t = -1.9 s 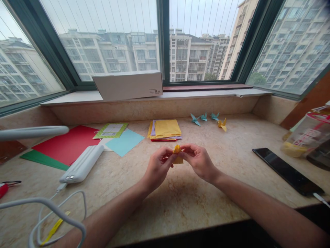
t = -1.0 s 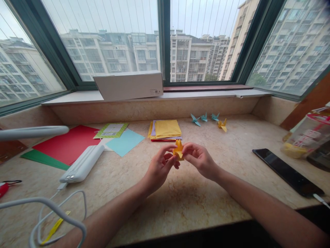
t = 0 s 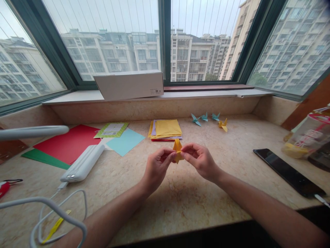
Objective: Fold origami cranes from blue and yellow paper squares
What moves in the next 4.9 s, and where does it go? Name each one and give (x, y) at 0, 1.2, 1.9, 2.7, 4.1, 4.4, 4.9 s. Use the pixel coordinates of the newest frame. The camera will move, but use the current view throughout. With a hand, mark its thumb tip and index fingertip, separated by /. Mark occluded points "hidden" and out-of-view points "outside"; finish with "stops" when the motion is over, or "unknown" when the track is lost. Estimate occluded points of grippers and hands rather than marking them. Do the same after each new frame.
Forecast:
partly folded yellow origami crane: (177, 152) (177, 154) (180, 156) (179, 151) (179, 152) (180, 158) (178, 159)
left hand: (177, 154)/(176, 155) (179, 155)/(177, 161) (180, 158)/(179, 161) (179, 157)/(177, 155) (178, 156)/(177, 155) (178, 158)/(177, 158) (174, 158)/(177, 153)
right hand: (182, 154)/(181, 152) (182, 157)/(179, 155) (186, 157)/(181, 161) (186, 152)/(181, 143) (183, 155)/(184, 142) (184, 158)/(181, 155) (184, 164)/(180, 157)

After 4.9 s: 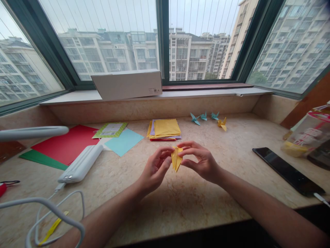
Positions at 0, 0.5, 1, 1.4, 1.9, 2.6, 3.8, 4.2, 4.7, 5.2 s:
partly folded yellow origami crane: (176, 158) (176, 154) (175, 156) (178, 161) (178, 162) (176, 153) (175, 159) (174, 159) (181, 165) (178, 158)
left hand: (172, 158)/(175, 153) (172, 155)/(174, 152) (175, 160)/(174, 154) (176, 163)/(176, 159) (176, 164)/(175, 163) (176, 156)/(171, 153) (174, 155)/(174, 156) (175, 156)/(176, 155) (181, 161)/(178, 157) (181, 159)/(177, 153)
right hand: (182, 164)/(178, 157) (183, 160)/(178, 152) (182, 161)/(177, 155) (185, 160)/(180, 159) (185, 171)/(180, 163) (181, 154)/(180, 146) (177, 156)/(177, 156) (178, 156)/(176, 155) (179, 154)/(180, 155) (180, 153)/(183, 143)

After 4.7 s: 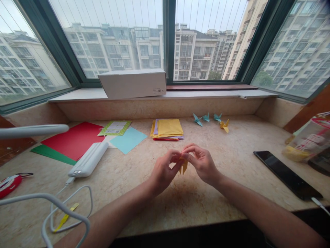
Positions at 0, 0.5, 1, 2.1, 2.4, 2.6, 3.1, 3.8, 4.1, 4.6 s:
partly folded yellow origami crane: (184, 165) (182, 158) (178, 151) (180, 155) (180, 157) (178, 156) (182, 156) (182, 163) (180, 155) (179, 154)
left hand: (184, 161)/(181, 157) (184, 159)/(181, 153) (179, 153)/(178, 152) (183, 155)/(179, 155) (181, 152)/(179, 156) (179, 150)/(176, 149) (177, 150)/(181, 155) (186, 164)/(191, 164) (184, 159)/(181, 163) (184, 160)/(180, 161)
right hand: (183, 155)/(183, 155) (184, 153)/(186, 144) (180, 157)/(182, 153) (182, 153)/(181, 147) (181, 153)/(182, 149) (181, 154)/(179, 148) (185, 156)/(181, 153) (183, 158)/(179, 160) (187, 150)/(182, 145) (186, 152)/(183, 145)

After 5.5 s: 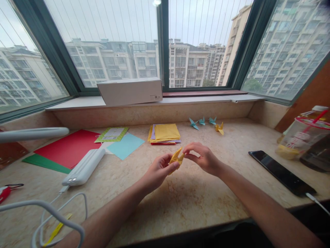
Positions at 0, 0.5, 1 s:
partly folded yellow origami crane: (177, 157) (177, 160) (174, 164)
right hand: (185, 157)/(184, 155) (186, 160)/(184, 159) (182, 161)/(179, 161)

